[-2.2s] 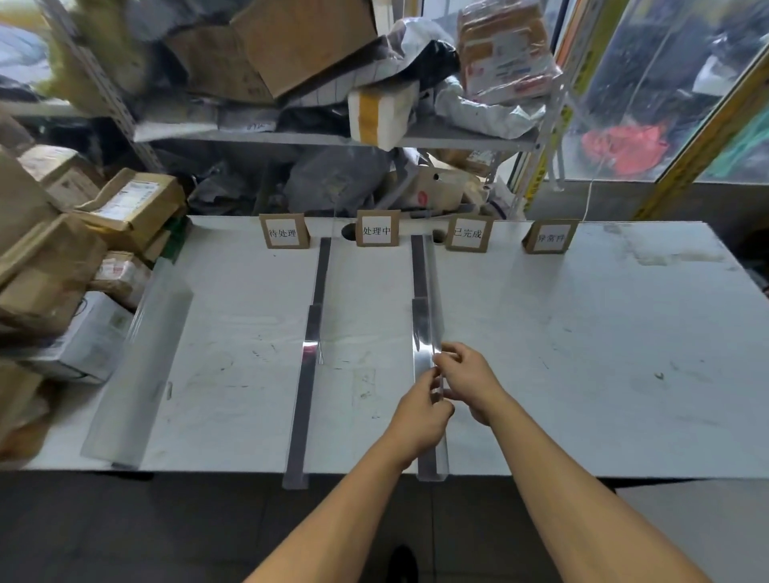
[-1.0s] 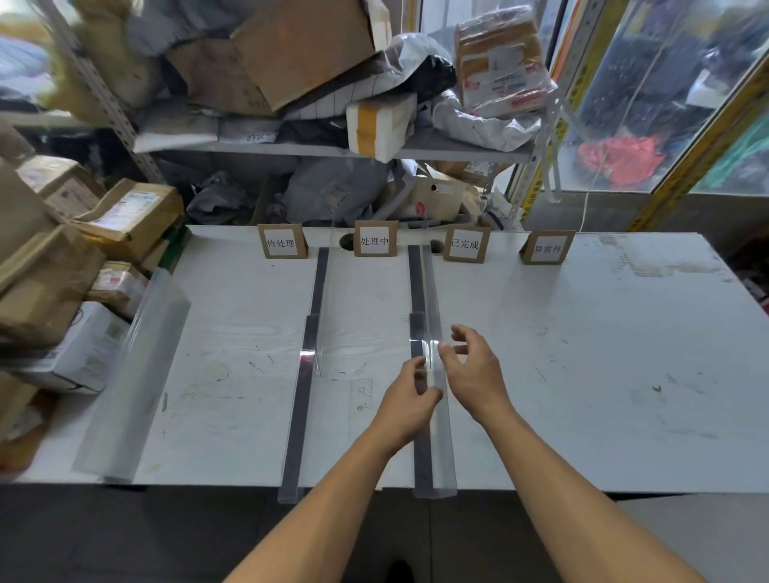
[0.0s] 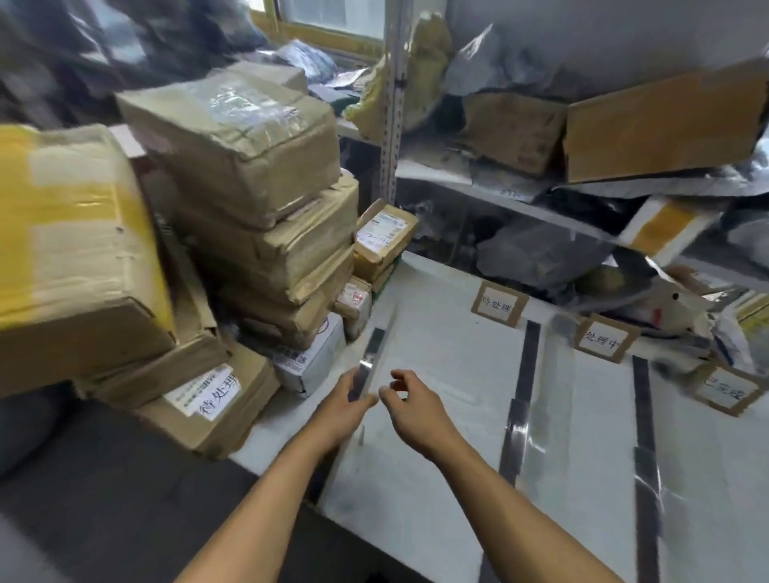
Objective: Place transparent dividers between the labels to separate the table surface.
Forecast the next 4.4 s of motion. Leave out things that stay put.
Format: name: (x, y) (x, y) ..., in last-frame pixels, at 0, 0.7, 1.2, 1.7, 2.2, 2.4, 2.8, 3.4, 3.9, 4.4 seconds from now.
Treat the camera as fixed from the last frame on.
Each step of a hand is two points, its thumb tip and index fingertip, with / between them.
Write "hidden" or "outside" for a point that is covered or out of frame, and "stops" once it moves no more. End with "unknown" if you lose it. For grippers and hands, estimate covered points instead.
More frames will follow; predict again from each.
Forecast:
clear divider with black base strip: (354, 403) (356, 382) (408, 307) (602, 359) outside outside outside outside outside outside
left hand: (376, 394)/(362, 368) (348, 362)/(368, 337) (401, 321)/(417, 289) (659, 357)/(668, 330) outside outside outside outside outside outside
right hand: (383, 382)/(392, 366) (368, 380)/(379, 370) (436, 326)/(439, 316) (648, 315)/(655, 292) outside outside outside outside outside outside

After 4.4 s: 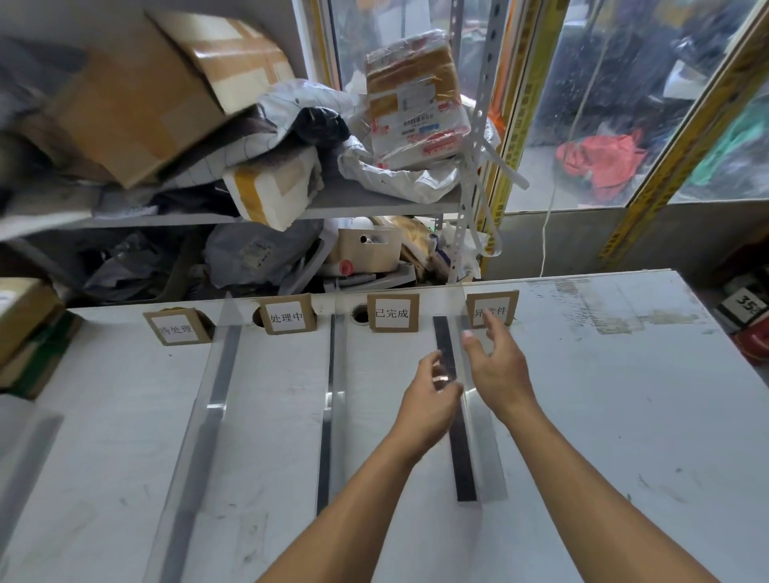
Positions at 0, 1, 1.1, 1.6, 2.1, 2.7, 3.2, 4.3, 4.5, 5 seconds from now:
clear divider with black base strip: hidden outside outside outside outside outside (56, 460) (462, 544) (471, 546) (483, 541)
left hand: (459, 376)/(441, 347) outside outside outside outside outside (95, 440)/(108, 382) (481, 551)/(483, 496) (487, 558)/(476, 495) (508, 558)/(486, 485)
right hand: (466, 329)/(484, 307) outside outside outside outside outside (115, 380)/(141, 331) (463, 500)/(478, 466) (471, 495)/(511, 440) (489, 466)/(490, 461)

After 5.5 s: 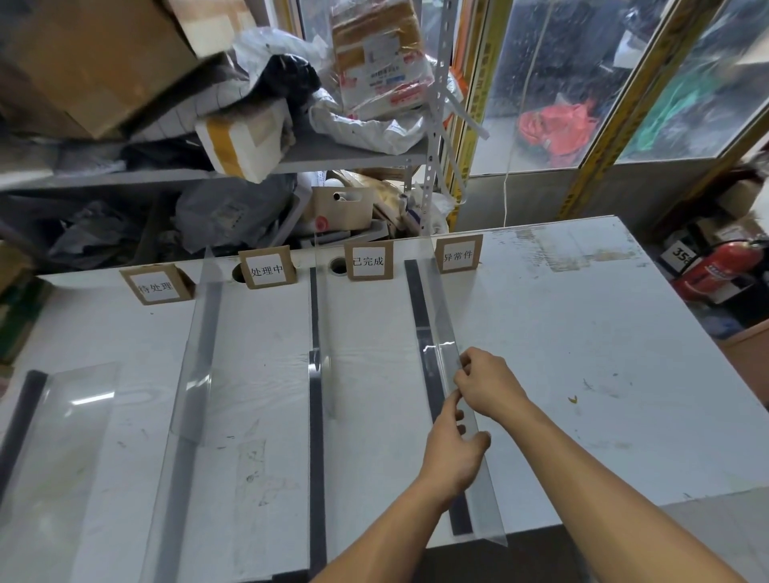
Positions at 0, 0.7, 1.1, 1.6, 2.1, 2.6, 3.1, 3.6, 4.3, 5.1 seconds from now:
clear divider with black base strip: (50, 469) (50, 469) (50, 469) (62, 478) (80, 473) (63, 476) (7, 456) (112, 375) (529, 294) (552, 307)
left hand: (484, 430)/(458, 384) (408, 387)/(391, 348) (120, 389)/(112, 364) outside outside outside outside (10, 390)/(25, 401) (500, 293)/(485, 271) (540, 315)/(540, 309)
right hand: (458, 368)/(459, 363) (407, 336)/(417, 319) (113, 381)/(127, 360) outside outside/(34, 444) (5, 463)/(34, 454) (7, 435)/(46, 411) (11, 371)/(63, 319) (563, 240)/(554, 202) (565, 272)/(559, 251)

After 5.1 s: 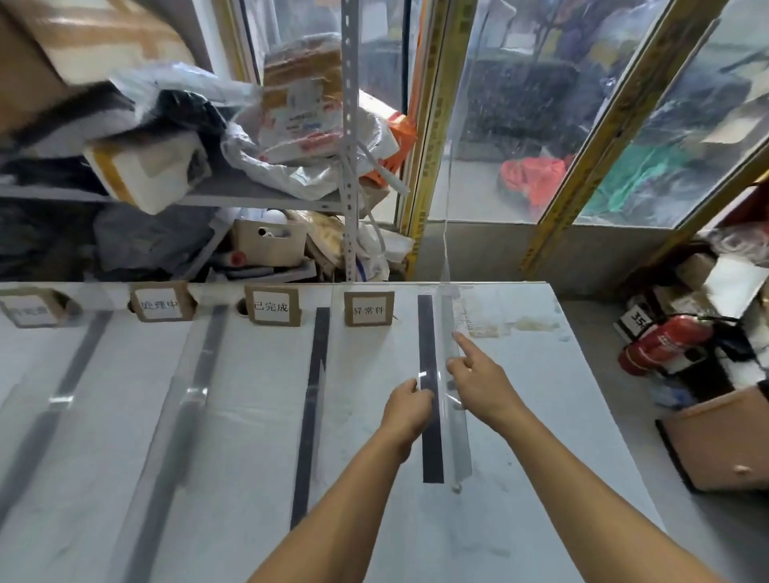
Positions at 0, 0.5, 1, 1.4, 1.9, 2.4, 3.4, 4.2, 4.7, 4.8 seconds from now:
clear divider with black base strip: outside outside outside outside outside outside outside outside (165, 479) (223, 500)
left hand: (424, 393)/(429, 385) (436, 396)/(427, 376) (430, 393)/(416, 377) (400, 342)/(396, 332) (53, 429)/(56, 407) outside outside outside (77, 536)/(111, 473) (154, 537)/(187, 504)
right hand: (448, 351)/(450, 325) (446, 366)/(448, 338) (446, 358)/(458, 338) (434, 324)/(447, 292) (79, 437)/(93, 385) outside outside outside (69, 545)/(115, 464) (161, 555)/(159, 490)

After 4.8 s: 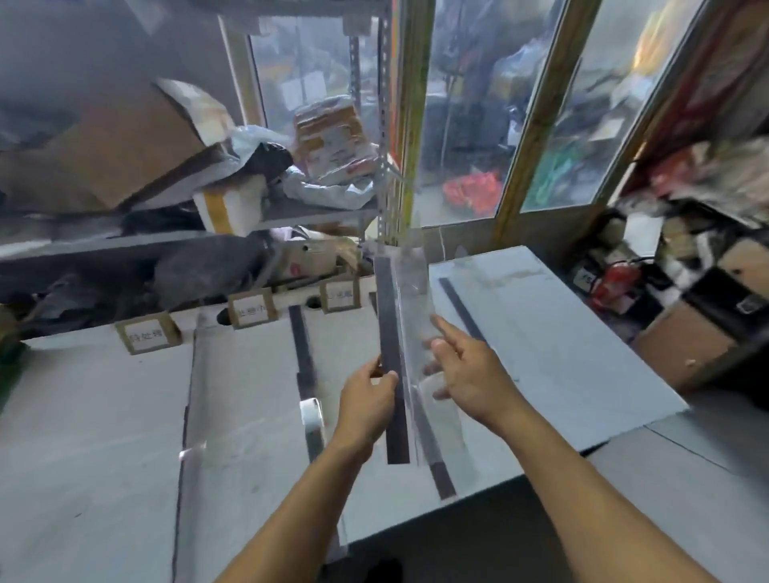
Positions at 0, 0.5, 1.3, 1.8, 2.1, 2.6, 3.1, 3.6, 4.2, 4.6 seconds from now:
clear divider with black base strip: (411, 357) (511, 342) (528, 381) (527, 388) stops
left hand: (392, 370)/(397, 357) (499, 348)/(487, 353) (521, 385)/(498, 378) (527, 391)/(504, 378) (512, 378)/(493, 370) (507, 365)/(494, 346) (495, 362)/(481, 349) (488, 341)/(473, 336) (419, 305)/(402, 296) (190, 424)/(176, 411)
right hand: (432, 333)/(421, 305) (533, 319)/(523, 302) (545, 366)/(530, 348) (545, 373)/(532, 358) (541, 331)/(541, 334) (520, 331)/(509, 322) (514, 331)/(515, 338) (520, 317)/(519, 310) (437, 305)/(426, 278) (250, 384)/(242, 342)

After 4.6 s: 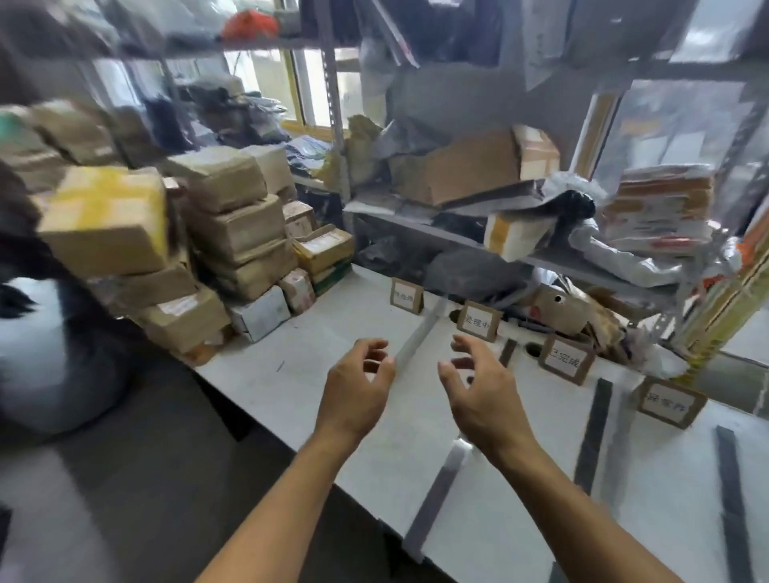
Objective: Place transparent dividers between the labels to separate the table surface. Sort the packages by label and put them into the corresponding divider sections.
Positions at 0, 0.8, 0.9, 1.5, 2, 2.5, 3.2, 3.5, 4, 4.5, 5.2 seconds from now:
taped brown cardboard package with white labels: (219, 178) (219, 178) (219, 178) (214, 172) (210, 164) (238, 136) (319, 304) (351, 290) (452, 337) (463, 356) (464, 354)
left hand: (392, 354)/(390, 341) (199, 219)/(199, 214) (194, 204)/(190, 196) (194, 155)/(181, 173) (193, 161)/(186, 161) (203, 141)/(206, 119) (277, 302)/(292, 281) (305, 285)/(321, 266) (421, 330)/(435, 308) (435, 353)/(449, 331) (435, 358)/(445, 334)
right hand: (438, 357)/(452, 327) (254, 219)/(263, 210) (251, 206)/(258, 198) (237, 149)/(252, 164) (226, 151)/(235, 162) (250, 136)/(260, 144) (306, 316)/(328, 316) (338, 307)/(360, 306) (460, 353)/(464, 347) (468, 373)/(475, 364) (469, 380)/(476, 368)

